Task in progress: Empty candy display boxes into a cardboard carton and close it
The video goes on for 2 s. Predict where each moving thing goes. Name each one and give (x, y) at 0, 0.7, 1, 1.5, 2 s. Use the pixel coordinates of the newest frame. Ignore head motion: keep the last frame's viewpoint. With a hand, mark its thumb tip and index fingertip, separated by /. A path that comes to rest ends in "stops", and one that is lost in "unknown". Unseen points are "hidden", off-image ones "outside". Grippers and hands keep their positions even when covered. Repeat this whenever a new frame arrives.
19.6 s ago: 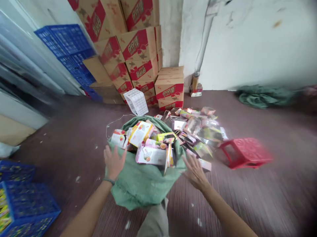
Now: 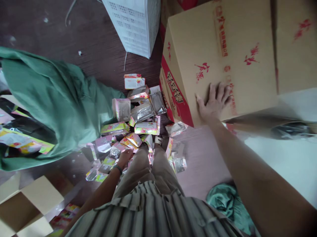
left hand: (133, 150)/(134, 154) (121, 156)/(119, 154) (132, 141)/(131, 141) unknown
right hand: (199, 98)/(212, 85) (197, 97)/(208, 86) (197, 98)/(208, 87) (198, 101)/(206, 93) (200, 103)/(209, 94)

